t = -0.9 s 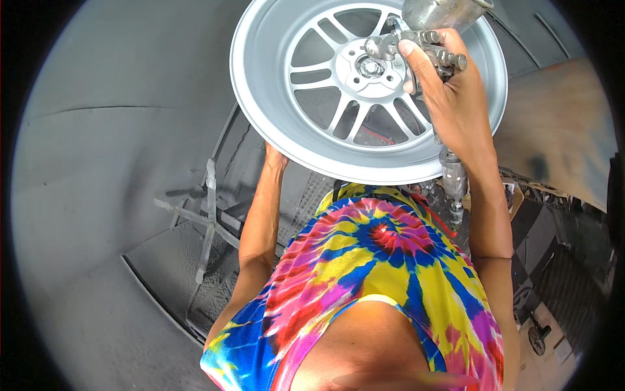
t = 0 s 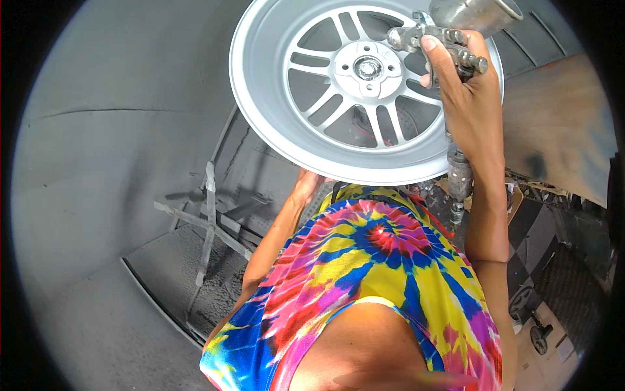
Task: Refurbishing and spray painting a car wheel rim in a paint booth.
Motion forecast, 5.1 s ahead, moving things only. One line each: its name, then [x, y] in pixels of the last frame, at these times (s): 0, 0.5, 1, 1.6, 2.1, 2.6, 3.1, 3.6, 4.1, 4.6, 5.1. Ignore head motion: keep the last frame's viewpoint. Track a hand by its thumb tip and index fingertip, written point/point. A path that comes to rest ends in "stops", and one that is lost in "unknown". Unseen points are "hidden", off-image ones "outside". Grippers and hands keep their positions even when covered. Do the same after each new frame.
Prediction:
silver alloy wheel rim: [367, 68] [370, 68] [370, 66] [350, 59] [319, 59] [319, 59] [354, 64] [342, 64] [351, 66] [370, 63] [372, 67]
metal paint spray gun with cup: [441, 41] [431, 44] [488, 38] [449, 69] [442, 34] [360, 49] [399, 22] [349, 47] [351, 46] [392, 21] [507, 43]
left hand: [320, 153]/[325, 147] [296, 139]/[305, 136] [304, 140]/[320, 139] [328, 148]/[344, 151] [417, 173]/[425, 167] [378, 186]/[377, 185] [277, 117]/[284, 116] [367, 164]/[376, 168] [312, 148]/[324, 149] [312, 142]/[325, 145] [311, 138]/[324, 143]
right hand: [427, 40]/[430, 40] [414, 49]/[427, 53] [478, 36]/[480, 43] [447, 73]/[453, 78] [439, 46]/[441, 39] [358, 52]/[359, 53] [391, 23]/[398, 23] [341, 53]/[348, 45] [343, 56]/[355, 53] [375, 25]/[383, 25] [495, 43]/[506, 49]

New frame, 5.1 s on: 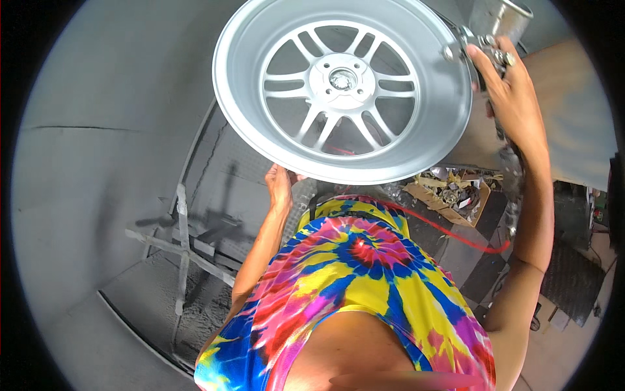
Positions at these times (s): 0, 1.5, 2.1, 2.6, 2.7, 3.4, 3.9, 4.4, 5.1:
silver alloy wheel rim: [342, 79] [272, 79] [302, 82] [310, 83] [312, 83] [306, 84] [306, 86] [311, 89] [314, 87]
metal paint spray gun with cup: [482, 51] [356, 37] outside [360, 15] outside outside [350, 50] [344, 50] [357, 27]
left hand: [280, 155]/[294, 159] [269, 168]/[287, 164] [269, 165]/[281, 165] [262, 163]/[272, 162] [263, 162]/[273, 162] [277, 171]/[290, 172] [279, 177]/[296, 172] [268, 171]/[276, 169] [261, 164]/[264, 161]
right hand: [471, 52]/[480, 56] [352, 35]/[362, 39] outside/[341, 0] [359, 15]/[353, 22] [370, 1]/[362, 5] outside/[355, 8] [346, 55]/[347, 57] [343, 55]/[338, 54] [358, 26]/[356, 31]

